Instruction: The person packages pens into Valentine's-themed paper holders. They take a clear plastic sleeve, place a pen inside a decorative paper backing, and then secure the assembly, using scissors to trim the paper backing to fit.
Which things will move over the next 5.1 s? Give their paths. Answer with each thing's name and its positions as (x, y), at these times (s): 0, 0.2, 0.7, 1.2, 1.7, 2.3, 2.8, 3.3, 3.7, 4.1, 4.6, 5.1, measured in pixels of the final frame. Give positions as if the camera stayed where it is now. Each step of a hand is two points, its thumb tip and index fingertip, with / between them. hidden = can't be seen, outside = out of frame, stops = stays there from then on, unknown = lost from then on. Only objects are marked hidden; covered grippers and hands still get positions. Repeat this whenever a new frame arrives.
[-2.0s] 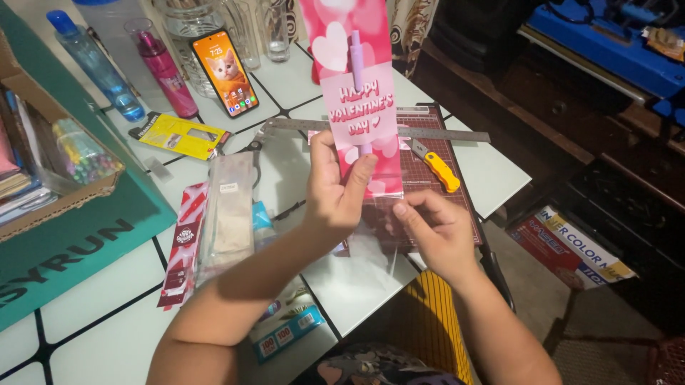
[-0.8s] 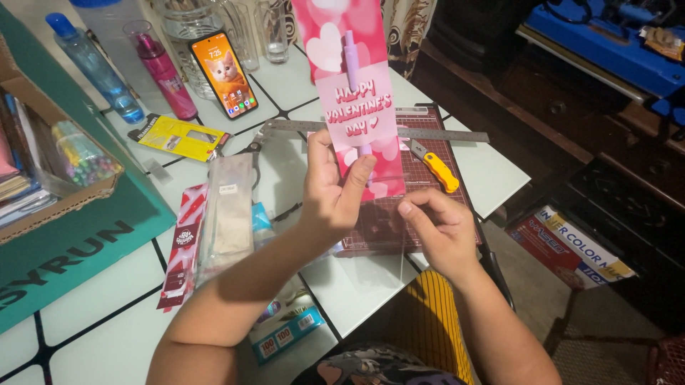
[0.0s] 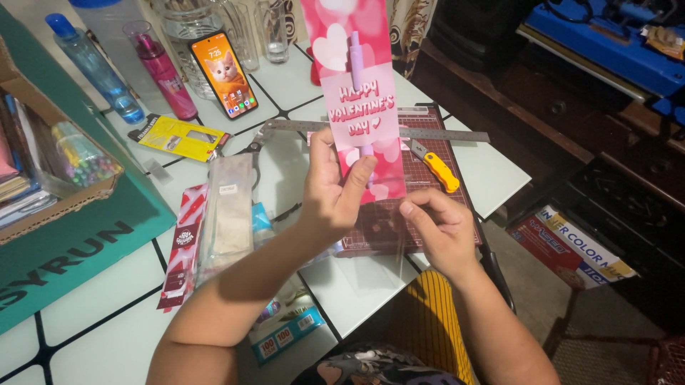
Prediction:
pink Valentine's card with purple pen: (360, 99) (365, 101) (378, 112) (401, 122) (395, 122) (440, 111) (445, 111) (447, 119) (448, 116) (448, 122) (439, 130) (449, 124)
clear plastic sleeve: (377, 244) (381, 246) (387, 249) (380, 249) (380, 246) (394, 242) (402, 245) (401, 240) (399, 242) (390, 240) (389, 243) (385, 246)
left hand: (374, 157)/(366, 131) (375, 160)/(368, 133) (390, 168)/(381, 142) (390, 163)/(392, 152) (390, 165)/(391, 152) (386, 189)/(390, 148) (390, 189)/(394, 137) (386, 187)/(390, 151) (390, 193)/(396, 156) (394, 188)/(392, 146) (410, 203)/(405, 199) (407, 196)/(402, 197)
right hand: (404, 203)/(395, 208) (404, 203)/(396, 206) (412, 188)/(415, 176) (410, 186)/(413, 177) (400, 190)/(403, 190) (424, 186)/(430, 185) (439, 191)/(444, 187) (432, 199)/(449, 191) (466, 130)/(462, 121) (463, 134)/(463, 131) (454, 139)/(456, 137) (463, 137)/(464, 133)

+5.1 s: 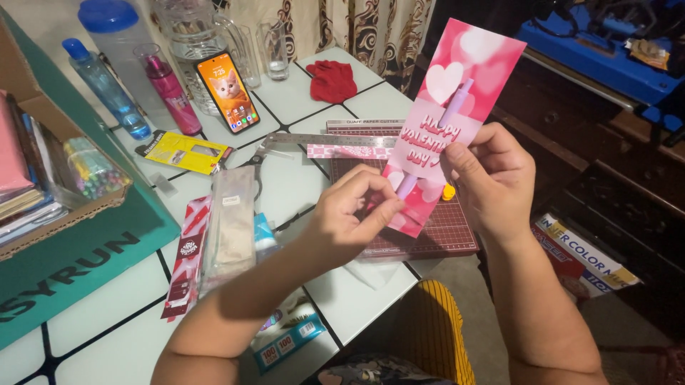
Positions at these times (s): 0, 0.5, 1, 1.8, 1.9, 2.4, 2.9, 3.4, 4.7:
pink Valentine's card with purple pen: (437, 133) (419, 141) (414, 144) (381, 115) (385, 120) (404, 141) (390, 134) (386, 144) (63, 106)
clear plastic sleeve: (380, 248) (365, 257) (359, 257) (385, 253) (384, 257) (383, 259) (367, 251) (354, 252) (225, 302)
left hand: (400, 200)/(395, 202) (413, 216)/(411, 212) (411, 213)/(409, 210) (391, 199)/(390, 191) (395, 200)/(394, 192) (406, 210)/(406, 199) (385, 183)/(396, 160) (387, 180)/(394, 154) (108, 130)/(27, 89)
right hand: (451, 145)/(452, 142) (431, 153)/(434, 152) (427, 154)/(429, 154) (426, 224)/(378, 202) (419, 235)/(354, 207) (418, 240)/(367, 218) (413, 233)/(360, 217) (401, 229)/(356, 218) (289, 204)/(288, 202)

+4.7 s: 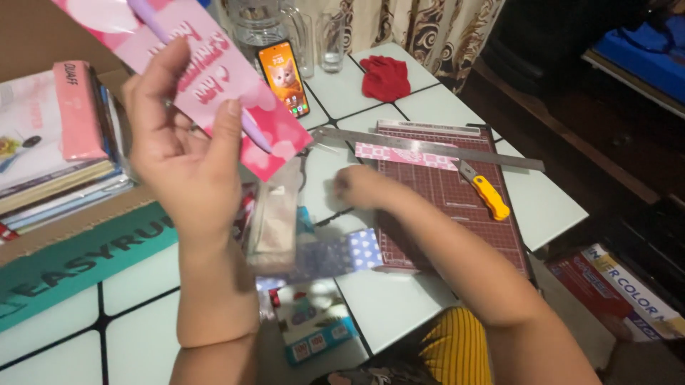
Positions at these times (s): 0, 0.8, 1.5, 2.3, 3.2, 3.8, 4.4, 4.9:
pink Valentine's card with purple pen: (198, 66) (318, 79) (350, 102) (501, 217) (498, 218) (503, 221) stops
black-handled scissors: (307, 150) (354, 147) (418, 144) (581, 241) (619, 244) (598, 247) (594, 243) (591, 241)
pack of clear plastic sleeves: (275, 219) (295, 245) (287, 230) (282, 218) stops
left hand: (229, 94)/(174, 46) (330, 136)/(317, 70) (369, 158)/(355, 106) (489, 276)/(506, 232) (490, 279)/(503, 232) (492, 278)/(511, 236) stops
right hand: (345, 191)/(343, 188) (310, 160)/(307, 159) (411, 166)/(414, 146) (533, 224)/(527, 239) (564, 225)/(548, 232) (538, 241)/(534, 235) (535, 240)/(534, 240) (536, 236)/(532, 234)

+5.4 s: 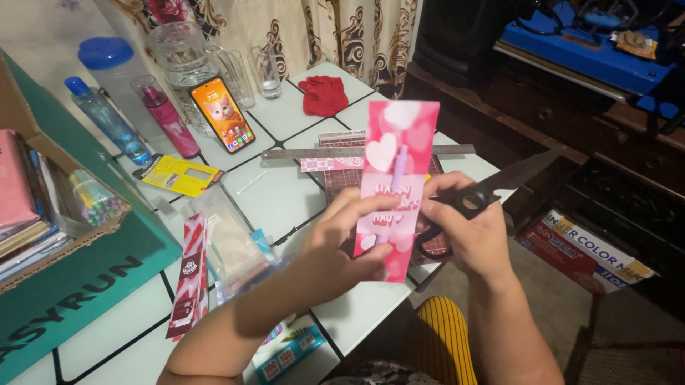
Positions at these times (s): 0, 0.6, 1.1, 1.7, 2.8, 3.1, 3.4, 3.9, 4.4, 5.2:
pink Valentine's card with purple pen: (392, 196) (358, 158) (330, 148) (340, 136) (345, 137) (347, 137) (347, 137) (349, 137) stops
black-handled scissors: (471, 200) (432, 233) (408, 255) (393, 274) (390, 270) stops
left hand: (389, 250)/(398, 204) (362, 221)/(368, 168) (340, 208)/(348, 160) (354, 222)/(338, 161) (357, 224)/(346, 164) (358, 226)/(347, 164) (359, 226)/(347, 165) (360, 225)/(347, 168) stops
right hand: (425, 201)/(424, 197) (445, 273)/(421, 247) (430, 291)/(395, 271) (392, 323)/(372, 277) (388, 319)/(371, 274) (387, 318)/(373, 274) (388, 317)/(373, 273) (389, 316)/(376, 274) (388, 315)/(377, 285) (389, 314)/(377, 276)

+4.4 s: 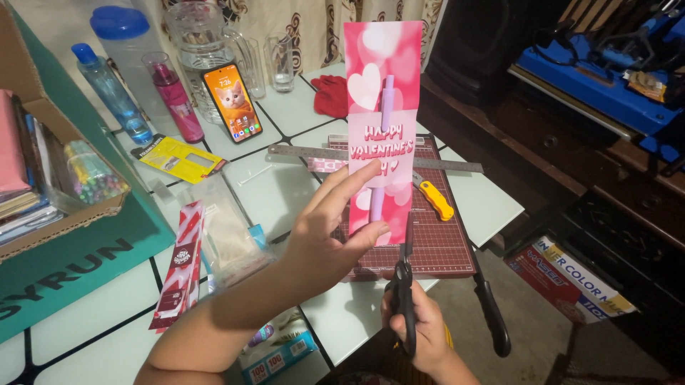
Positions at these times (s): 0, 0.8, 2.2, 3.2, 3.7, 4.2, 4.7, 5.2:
pink Valentine's card with purple pen: (382, 139) (386, 141) (408, 160) (416, 167) (409, 172) (392, 190) (393, 192) (398, 197)
black-handled scissors: (404, 272) (404, 273) (416, 274) (420, 280) (416, 289) (412, 294) stops
left hand: (383, 226)/(378, 169) (386, 228)/(379, 173) (401, 243)/(398, 186) (409, 251)/(405, 194) (409, 253)/(400, 193) (396, 233)/(399, 193) (395, 232)/(398, 192) (400, 237)/(402, 198)
right hand: (396, 320)/(384, 289) (397, 320)/(384, 280) (408, 315)/(392, 270) (401, 299)/(396, 280) (400, 300)/(396, 290) (393, 305)/(389, 279) stops

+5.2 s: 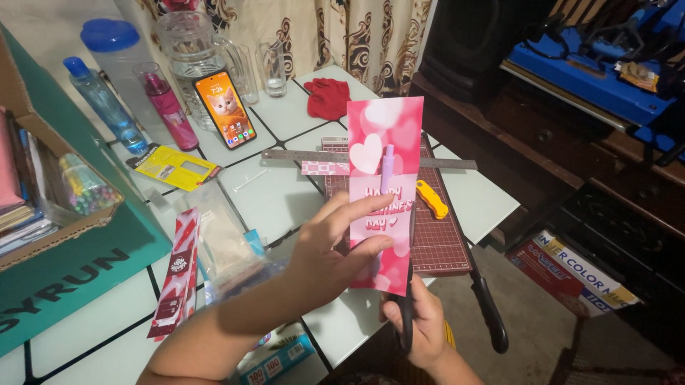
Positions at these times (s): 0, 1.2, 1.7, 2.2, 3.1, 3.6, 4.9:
pink Valentine's card with purple pen: (383, 199) (391, 204) (391, 205) (393, 208) (389, 217) (393, 224) (391, 226)
black-handled scissors: (406, 299) (411, 300) (412, 302) (411, 303) (407, 320) (406, 326) (404, 327)
left hand: (386, 239)/(387, 199) (393, 250)/(395, 208) (393, 250)/(394, 208) (395, 253)/(396, 211) (397, 262)/(396, 201) (401, 266)/(401, 207) (400, 267)/(402, 209)
right hand: (388, 304)/(382, 283) (390, 301)/(387, 287) (388, 296)/(388, 284) (387, 299)/(388, 279) (388, 303)/(389, 268) (392, 308)/(394, 258) (382, 300)/(392, 261)

